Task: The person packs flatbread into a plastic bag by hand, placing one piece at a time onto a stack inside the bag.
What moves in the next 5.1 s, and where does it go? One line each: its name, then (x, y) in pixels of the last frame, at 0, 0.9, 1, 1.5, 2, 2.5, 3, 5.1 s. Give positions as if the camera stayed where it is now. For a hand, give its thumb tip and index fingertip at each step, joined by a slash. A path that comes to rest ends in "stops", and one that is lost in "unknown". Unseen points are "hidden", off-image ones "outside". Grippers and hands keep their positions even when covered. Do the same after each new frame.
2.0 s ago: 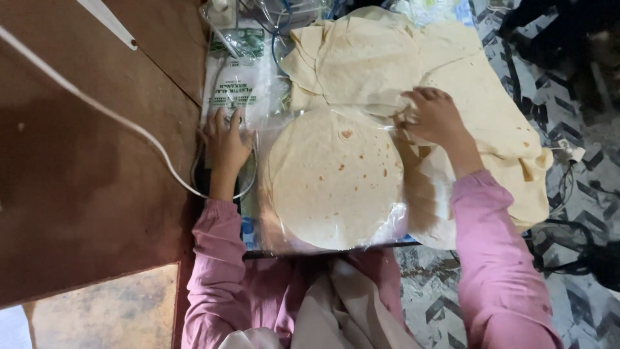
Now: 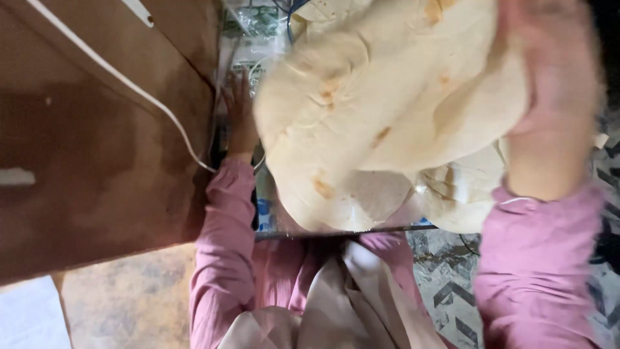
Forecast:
round flatbread with brown spots: hidden (346, 165) (347, 164) (353, 159) stops
clear plastic sheet: hidden hidden hidden hidden (258, 120) (342, 161) (345, 161) (353, 153)
left hand: (269, 99)/(266, 80) (304, 116)/(302, 106) (299, 117)/(298, 108) (293, 117)/(289, 112) (241, 125)/(250, 125) (274, 119)/(287, 123) (288, 149)/(268, 123) (384, 127)/(385, 108)

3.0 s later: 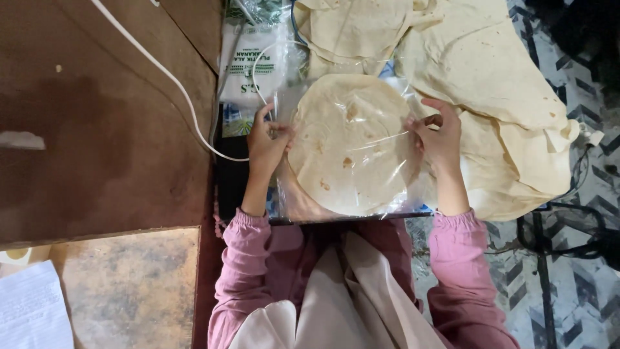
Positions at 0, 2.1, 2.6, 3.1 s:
pale thin flatbread: (481, 66) hidden hidden (473, 108)
left hand: (293, 131)/(273, 105) (390, 109)/(392, 89) (415, 142)/(414, 92) (380, 125)/(368, 88)

